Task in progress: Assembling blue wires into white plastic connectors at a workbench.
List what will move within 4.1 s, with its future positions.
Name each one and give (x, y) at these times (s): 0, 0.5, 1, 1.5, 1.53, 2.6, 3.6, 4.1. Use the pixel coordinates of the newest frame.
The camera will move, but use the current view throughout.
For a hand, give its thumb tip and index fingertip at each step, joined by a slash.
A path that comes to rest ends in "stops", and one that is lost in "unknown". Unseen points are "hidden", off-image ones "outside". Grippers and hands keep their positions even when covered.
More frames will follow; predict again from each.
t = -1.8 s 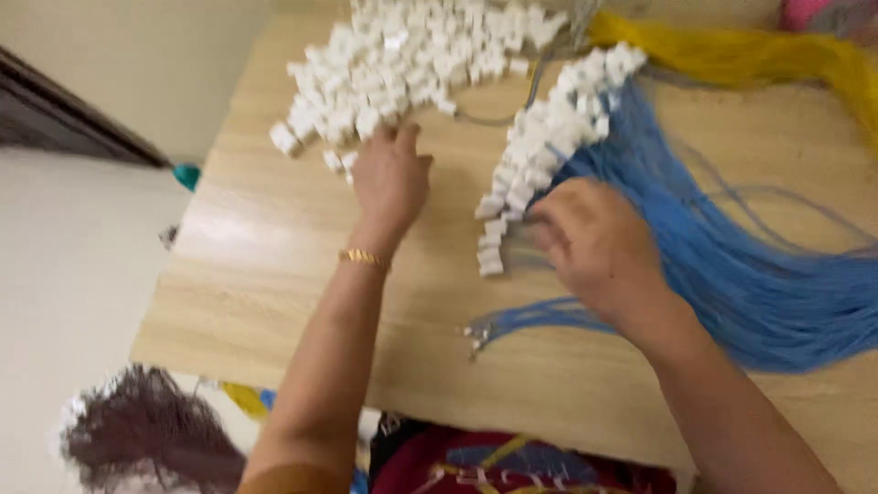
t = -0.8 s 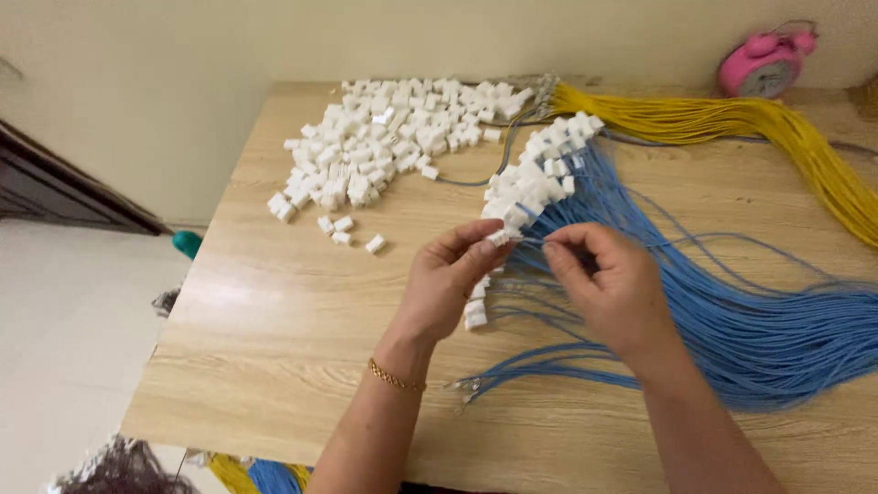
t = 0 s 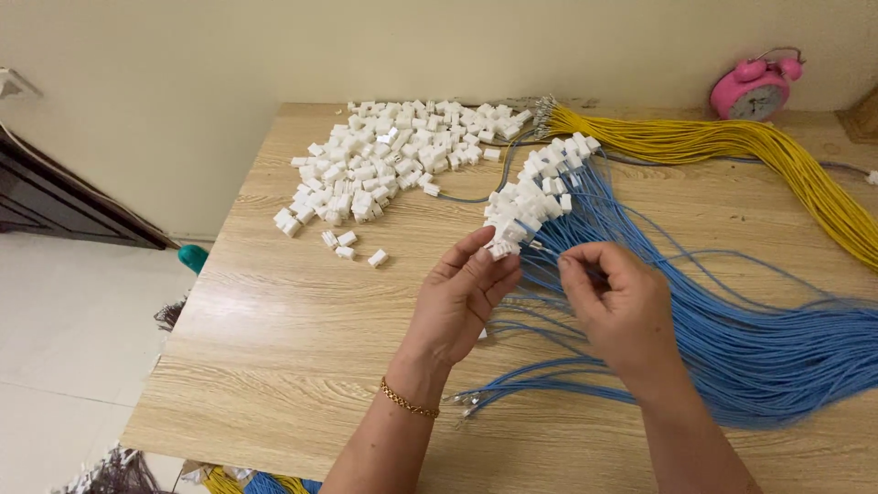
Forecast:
white plastic connector: (377, 258) (377, 258) (377, 258) (377, 258) (377, 258) hidden (446, 241) (493, 257)
blue wire with metal terminal: (551, 252) (527, 270) (530, 271) (523, 274) (523, 274) hidden hidden hidden
blue wire with metal terminal: hidden hidden hidden hidden hidden hidden (514, 271) (530, 259)
left hand: (483, 253)/(492, 232) (477, 248)/(493, 255) (477, 250)/(501, 242) (485, 257)/(496, 247) (486, 257)/(496, 247) (431, 254)/(409, 220) (443, 243)/(441, 234) (490, 266)/(497, 237)
right hand: (562, 266)/(565, 263) (539, 277)/(544, 270) (534, 281)/(544, 276) (525, 284)/(536, 279) (525, 284)/(537, 280) (536, 280)/(540, 253) (520, 290)/(519, 279) (538, 271)/(541, 262)

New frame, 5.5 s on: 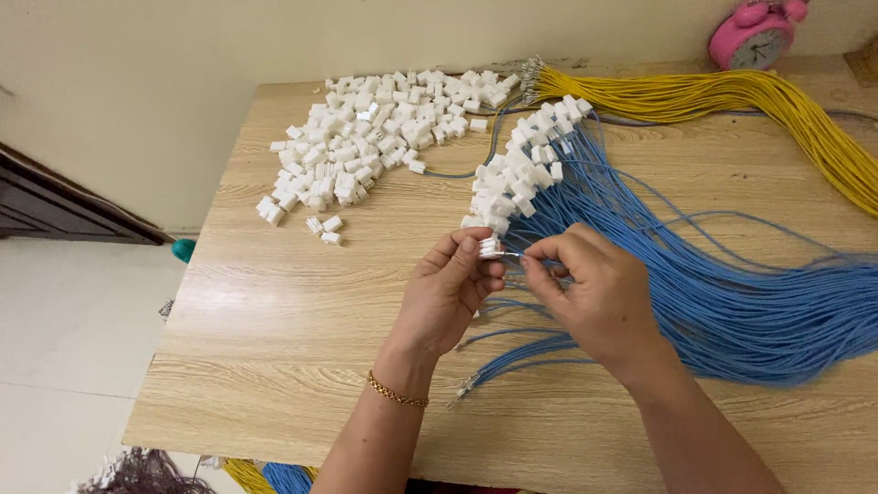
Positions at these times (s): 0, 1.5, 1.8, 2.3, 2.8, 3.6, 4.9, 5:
white plastic connector: (331, 237) hidden hidden (468, 241) (487, 244) (498, 250) hidden hidden
blue wire with metal terminal: (484, 336) (474, 334) (477, 340) (519, 256) (522, 257) (515, 264) hidden hidden
left hand: (467, 239)/(486, 232) (345, 227)/(327, 224) (374, 230)/(363, 218) (459, 243)/(472, 222) (469, 240)/(483, 225) (486, 248)/(493, 235) (352, 208)/(345, 196) (343, 211)/(339, 204)
right hand: (525, 264)/(533, 258) (480, 358)/(491, 344) (480, 342)/(488, 333) (530, 266)/(531, 258) (531, 266)/(537, 262) (516, 272)/(530, 270) (515, 281)/(518, 265) (495, 342)/(496, 327)

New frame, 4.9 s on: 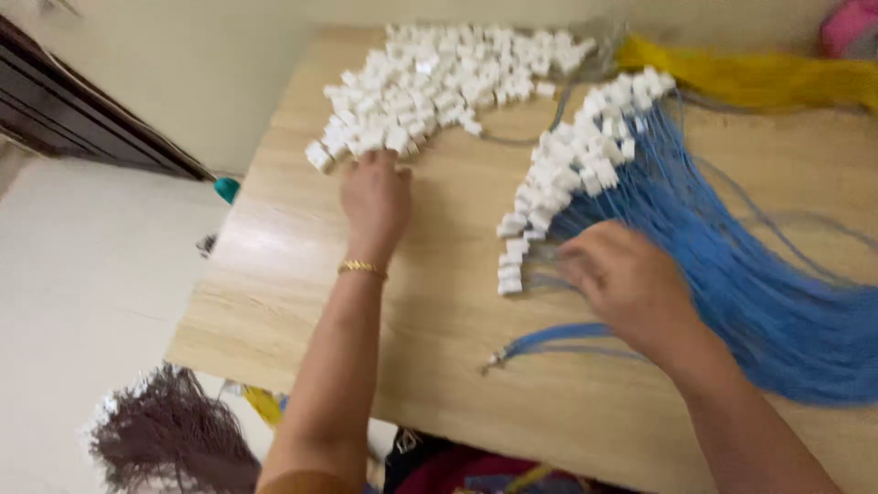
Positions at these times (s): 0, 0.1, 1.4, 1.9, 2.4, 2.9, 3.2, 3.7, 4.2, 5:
white plastic connector: hidden hidden (555, 209) (557, 211) (555, 211) (570, 223) (574, 224) hidden hidden hidden
white plastic connector: (363, 179) (363, 179) (363, 179) (363, 179) (363, 179) (363, 179) (363, 179) hidden hidden (557, 202)
blue wire with metal terminal: hidden hidden hidden hidden hidden hidden hidden (535, 322) (525, 317) (599, 223)
left hand: (400, 169)/(394, 155) (389, 171)/(386, 163) (529, 204)/(540, 191) (535, 207)/(543, 193) (541, 212)/(545, 195) (558, 226)/(560, 210) (565, 227)/(567, 213) (403, 143)/(373, 120) (369, 175)/(359, 166) (531, 193)/(537, 186)
right hand: (569, 265)/(575, 248) (536, 325)/(538, 310) (598, 237)/(600, 233) (592, 243)/(596, 246) (586, 248)/(597, 245) (586, 245)/(597, 245) (584, 244)/(593, 241) (549, 288)/(553, 274) (532, 327)/(541, 322) (605, 235)/(611, 229)

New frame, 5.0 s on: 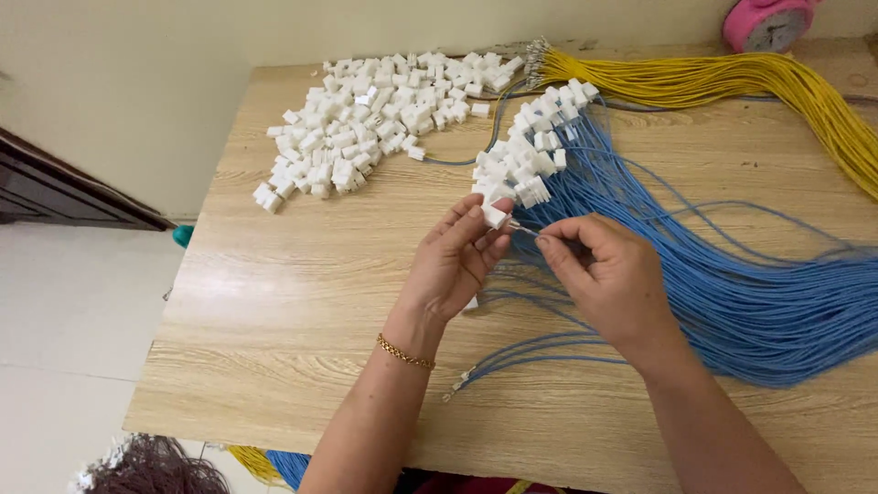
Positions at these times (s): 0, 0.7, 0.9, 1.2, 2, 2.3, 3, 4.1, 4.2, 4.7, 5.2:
white plastic connector: (495, 215) (499, 225) (498, 228) (501, 234) (500, 246) (498, 250) hidden hidden hidden hidden hidden
white plastic connector: hidden hidden hidden hidden hidden hidden hidden (466, 232) (483, 236) (499, 243) (507, 248)
blue wire with metal terminal: (532, 233) (536, 236) (534, 238) (535, 245) (519, 254) (517, 256) hidden hidden hidden hidden hidden
blue wire with metal terminal: hidden hidden hidden hidden hidden hidden (502, 361) (542, 250) (541, 248) (537, 247) (533, 256)
left hand: (473, 209)/(478, 201) (515, 244)/(512, 200) (508, 240)/(498, 217) (506, 250)/(508, 219) (510, 259)/(513, 236) (504, 259)/(509, 234) (300, 207)/(288, 187) (453, 238)/(462, 219) (469, 244)/(479, 222) (494, 253)/(501, 229) (494, 251)/(503, 237)
right hand: (542, 243)/(547, 237) (547, 248)/(552, 240) (548, 251)/(552, 244) (544, 257)/(551, 249) (523, 264)/(531, 260) (528, 262)/(532, 255) (513, 366)/(509, 341) (551, 259)/(555, 253) (548, 256)/(555, 253) (545, 254)/(549, 252) (540, 264)/(547, 261)

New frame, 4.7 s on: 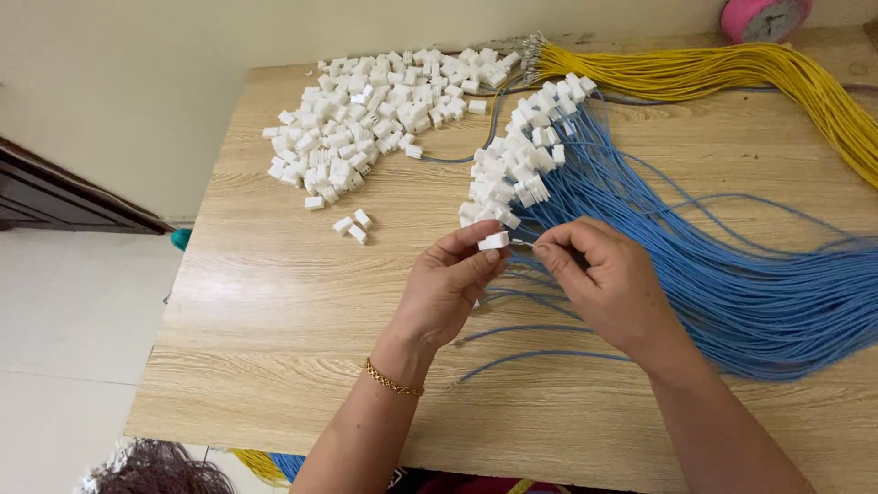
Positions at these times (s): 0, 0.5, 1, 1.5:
white plastic connector: (494, 242) (502, 247) (512, 252) (513, 247)
left hand: (489, 253)/(496, 227) (489, 250)/(498, 236) (503, 259)/(509, 245) (499, 253)/(506, 241)
right hand: (539, 252)/(544, 250) (535, 262)/(541, 260) (527, 266)/(535, 261) (526, 255)/(532, 253)

